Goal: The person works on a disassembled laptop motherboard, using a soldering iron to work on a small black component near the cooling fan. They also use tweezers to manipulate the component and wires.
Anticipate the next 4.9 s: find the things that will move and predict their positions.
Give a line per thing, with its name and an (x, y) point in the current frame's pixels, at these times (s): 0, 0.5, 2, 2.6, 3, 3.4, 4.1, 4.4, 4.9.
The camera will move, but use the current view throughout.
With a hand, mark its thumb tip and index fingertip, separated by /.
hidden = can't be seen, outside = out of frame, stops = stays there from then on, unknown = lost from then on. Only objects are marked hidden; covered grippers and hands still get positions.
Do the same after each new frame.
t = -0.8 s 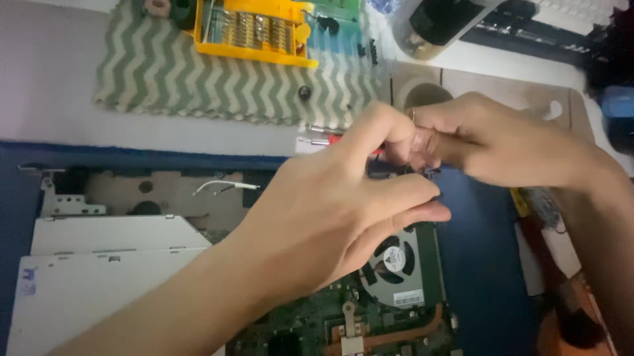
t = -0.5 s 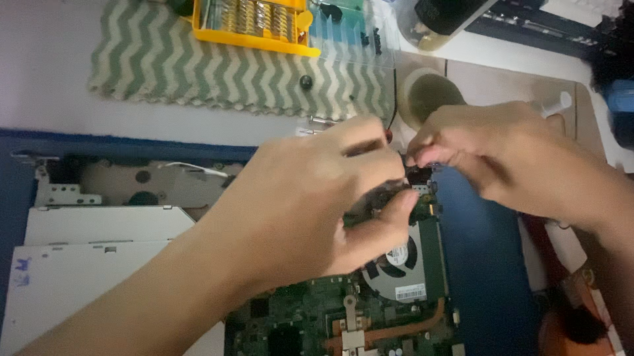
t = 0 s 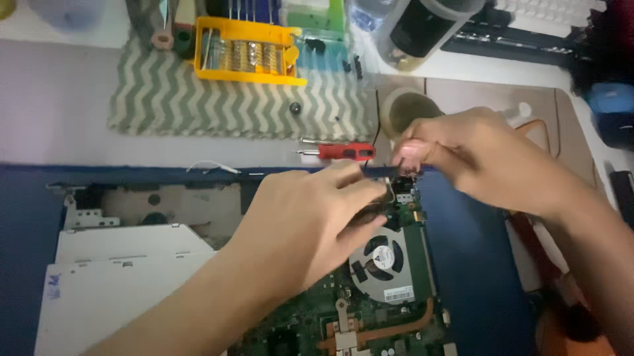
metal tweezers: (398, 158) (403, 142) (403, 145) (393, 157) (401, 156) (400, 181) (411, 155) (413, 155) (408, 154)
black cable with white wire ends: (374, 208) (383, 198) (368, 204) (372, 211) (372, 212) (370, 212) (383, 194) (380, 196) (380, 223)
left hand: (379, 219)/(385, 190) (374, 190)/(386, 179) (385, 203)/(379, 216) (372, 208)/(352, 225) (376, 213)/(360, 223) (379, 217)/(364, 219) (396, 199)/(358, 212) (386, 200)/(356, 213) (404, 227)/(392, 217)
right hand: (406, 153)/(403, 167) (395, 165)/(390, 171) (395, 154)/(404, 170) (395, 181)/(393, 177) (401, 172)/(391, 179) (429, 187)/(406, 193) (406, 165)/(400, 180) (405, 163)/(401, 175) (406, 167)/(399, 173)

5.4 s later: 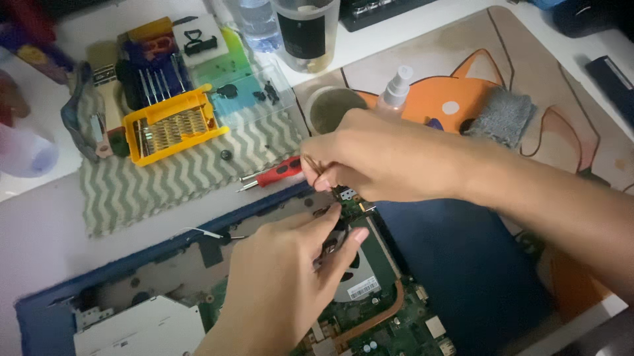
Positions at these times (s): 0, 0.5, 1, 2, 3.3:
metal tweezers: (316, 168) (300, 177) (328, 185) (366, 154) (352, 173)
black cable with white wire ends: (335, 241) (307, 234) (329, 259) (337, 220) (321, 211)
left hand: (359, 234)/(340, 207) (326, 218)/(321, 211) (360, 247)/(343, 217) (329, 225)/(326, 221) (328, 200)/(325, 200)
right hand: (329, 180)/(332, 185) (320, 181)/(315, 195) (357, 175)/(339, 197) (347, 180)/(346, 172) (341, 187)/(337, 184)

